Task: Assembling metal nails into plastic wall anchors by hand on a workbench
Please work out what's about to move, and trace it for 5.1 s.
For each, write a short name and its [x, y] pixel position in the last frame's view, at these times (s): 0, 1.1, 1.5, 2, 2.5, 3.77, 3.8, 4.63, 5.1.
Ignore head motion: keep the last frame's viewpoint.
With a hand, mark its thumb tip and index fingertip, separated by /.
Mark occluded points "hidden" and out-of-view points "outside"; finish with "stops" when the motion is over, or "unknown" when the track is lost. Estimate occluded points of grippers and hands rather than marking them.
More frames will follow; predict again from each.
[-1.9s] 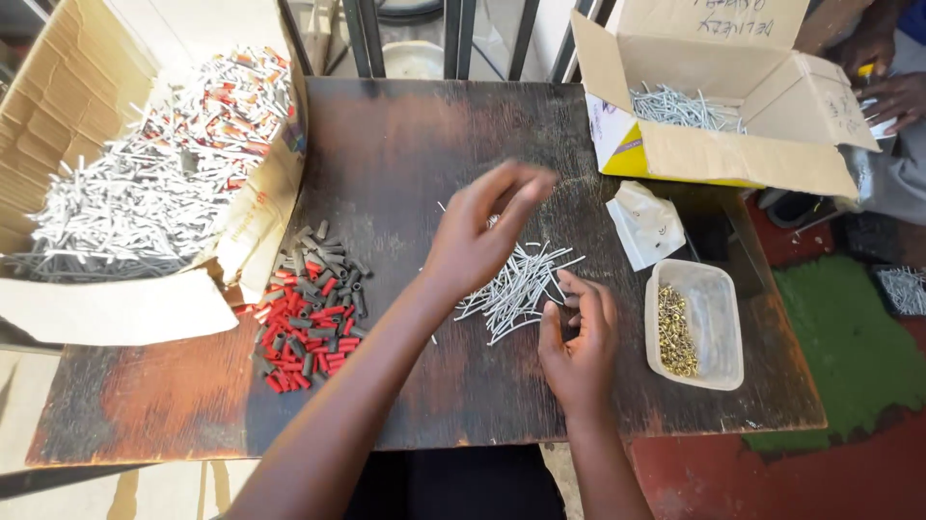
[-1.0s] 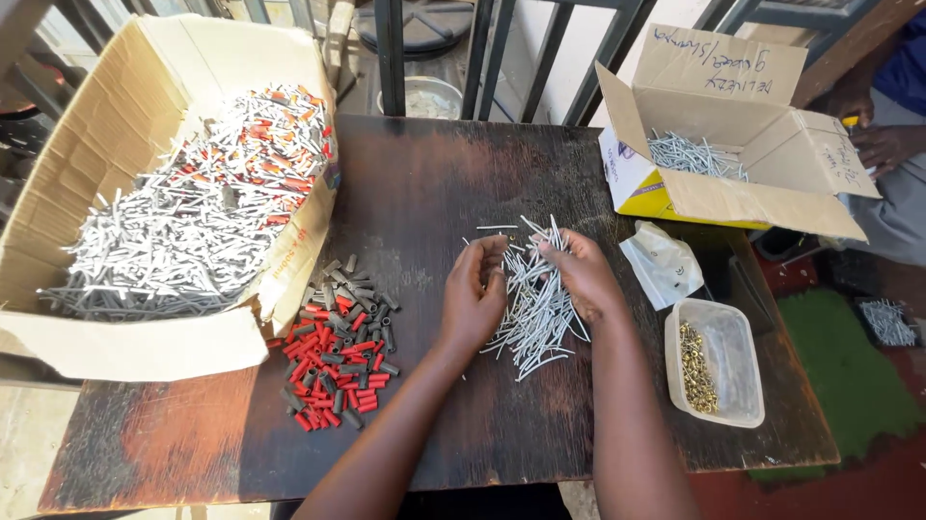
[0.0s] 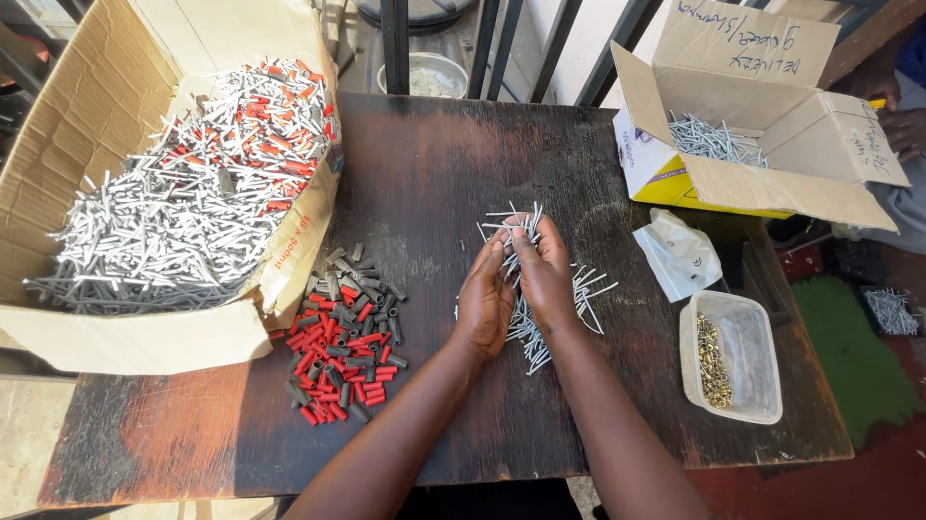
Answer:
bunch of thin white sticks: [519, 240] [532, 247] [519, 257] [476, 268] [447, 265] [388, 249] [388, 250] [451, 275] [461, 275]
left hand: [498, 247]/[506, 226] [486, 245]/[514, 237] [489, 244]/[511, 230] [451, 234]/[470, 222] [399, 220]/[425, 219] [330, 200]/[346, 231] [329, 200]/[345, 231] [417, 214]/[425, 247] [436, 217]/[446, 246]
right hand: [518, 228]/[510, 220] [560, 210]/[539, 207] [554, 208]/[523, 225] [493, 235]/[481, 216] [467, 273]/[460, 264] [433, 300]/[433, 287] [426, 302]/[426, 288] [700, 328]/[706, 310] [585, 329]/[553, 289]

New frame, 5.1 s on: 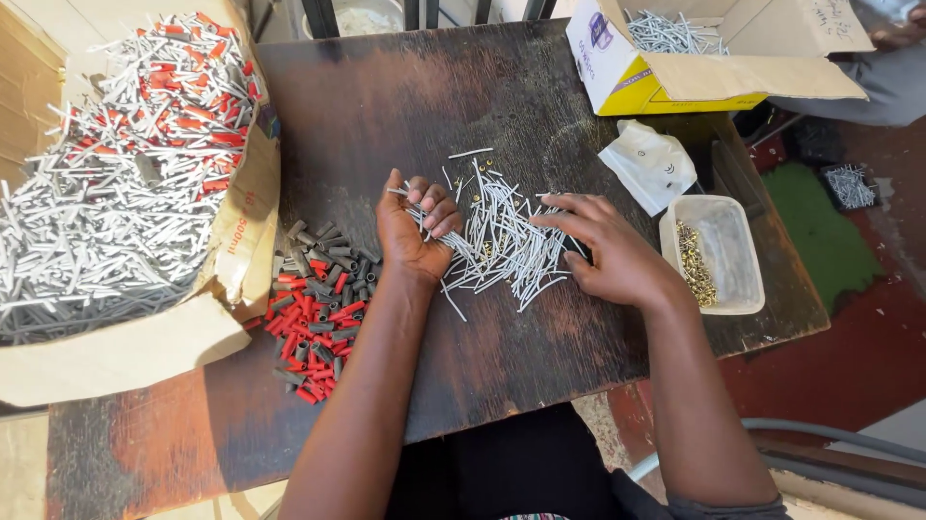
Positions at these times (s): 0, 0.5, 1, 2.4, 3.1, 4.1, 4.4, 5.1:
bunch of thin white sticks: [435, 227] [437, 227] [435, 225] [438, 223] [441, 220] [462, 230] [463, 224] [454, 218]
left hand: [397, 169]/[413, 199] [399, 170]/[417, 198] [393, 173]/[420, 192] [384, 169]/[426, 195] [411, 167]/[438, 189] [447, 167]/[456, 204] [455, 173]/[484, 186] [424, 188]/[456, 182]
right hand: [571, 258]/[532, 223] [552, 259]/[542, 236] [567, 220]/[561, 215] [490, 243]/[485, 207] [465, 243]/[468, 233] [508, 202]/[503, 166] [497, 206]/[493, 189] [485, 224]/[472, 206]

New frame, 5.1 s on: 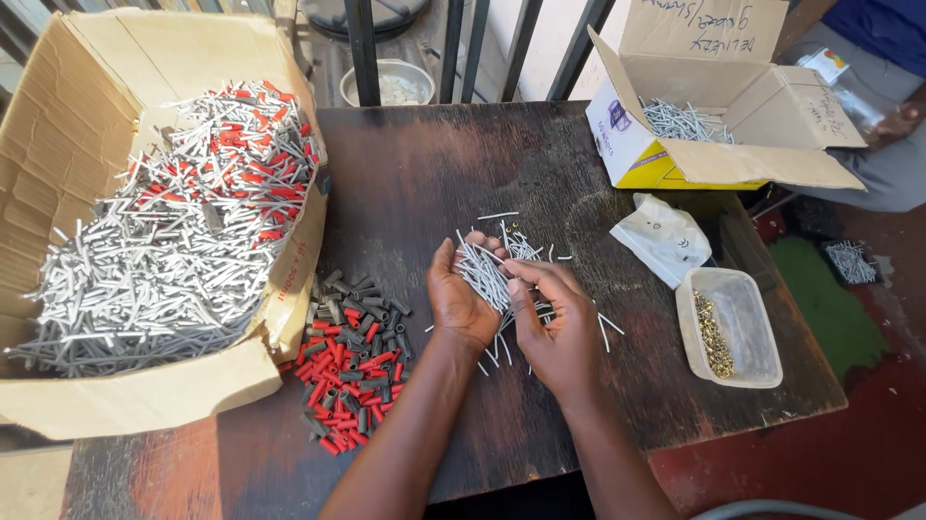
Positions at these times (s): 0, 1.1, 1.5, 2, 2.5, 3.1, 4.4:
bunch of thin white sticks: [483, 273] [532, 265] [602, 231] hidden hidden hidden hidden
small bunch of thin white sticks: hidden hidden [499, 264] [485, 266] [465, 258] [472, 260] [484, 258]
left hand: [452, 242]/[484, 238] [469, 239]/[493, 238] [479, 246]/[494, 237] [474, 237]/[491, 238] [457, 230]/[473, 224] [447, 228]/[470, 243] [471, 238]/[486, 221]
right hand: [517, 282]/[506, 264] [537, 266]/[525, 259] [606, 221]/[592, 213] [721, 91]/[729, 80] [546, 311]/[522, 262] [545, 263]/[548, 257] [527, 268]/[523, 249]

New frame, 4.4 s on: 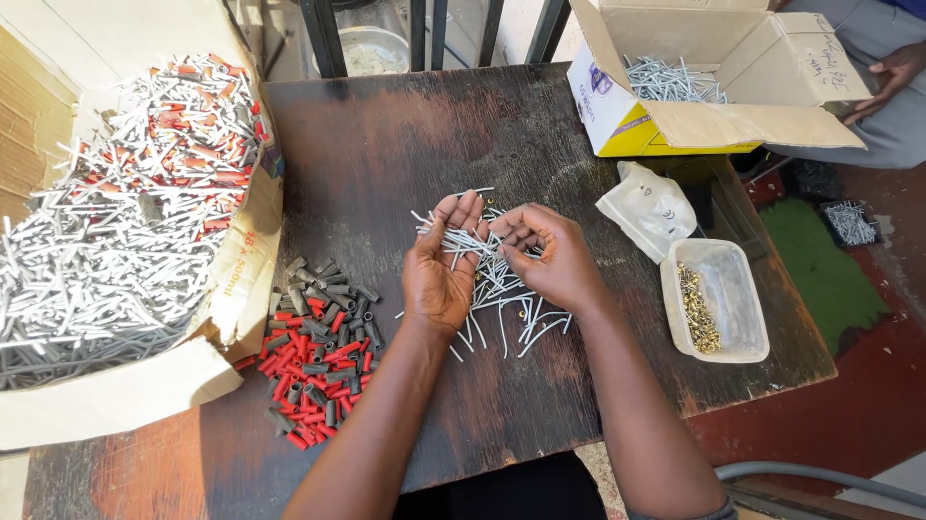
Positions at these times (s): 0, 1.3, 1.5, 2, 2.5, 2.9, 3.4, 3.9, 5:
small bunch of thin white sticks: [456, 240] [478, 245] [478, 246] [479, 251] [475, 246] [475, 243] [449, 241] [415, 237] [425, 236]
left hand: [440, 219]/[456, 200] [470, 227]/[488, 202] [467, 229]/[486, 204] [468, 229]/[486, 203] [465, 223]/[487, 200] [475, 225]/[491, 202] [436, 217]/[455, 202] [395, 205]/[411, 207] [405, 208]/[427, 207]
right hand: [500, 249]/[495, 229] [492, 252]/[484, 243] [499, 250]/[502, 246] [495, 246]/[492, 243] [499, 235]/[499, 231] [501, 228]/[501, 221] [538, 201]/[549, 197] [739, 290]/[736, 276] [526, 305]/[549, 280]

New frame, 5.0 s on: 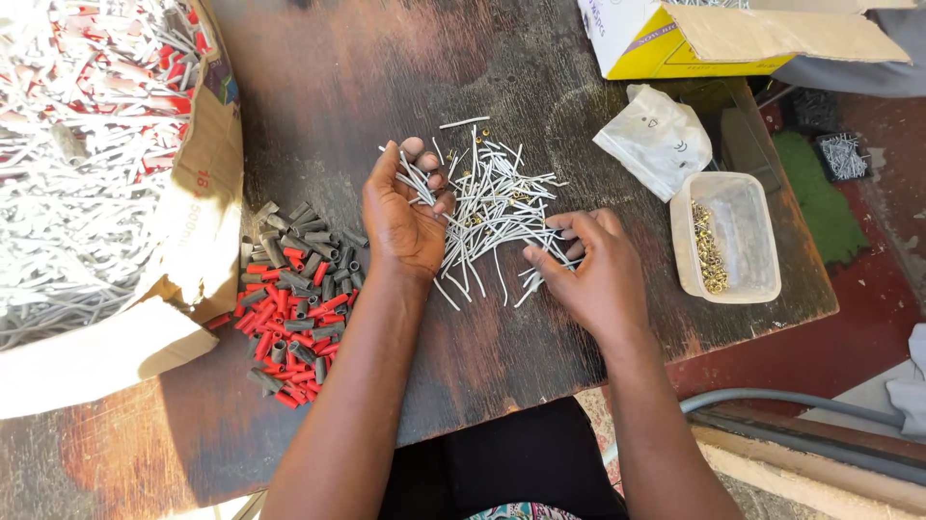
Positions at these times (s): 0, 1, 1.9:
small bunch of thin white sticks: [415, 179] [459, 189] [412, 166]
left hand: [390, 147]/[416, 144] [447, 152]/[479, 135] [408, 162]/[401, 122]
right hand: [531, 254]/[554, 226] [484, 180]/[460, 168] [487, 229]/[483, 191]

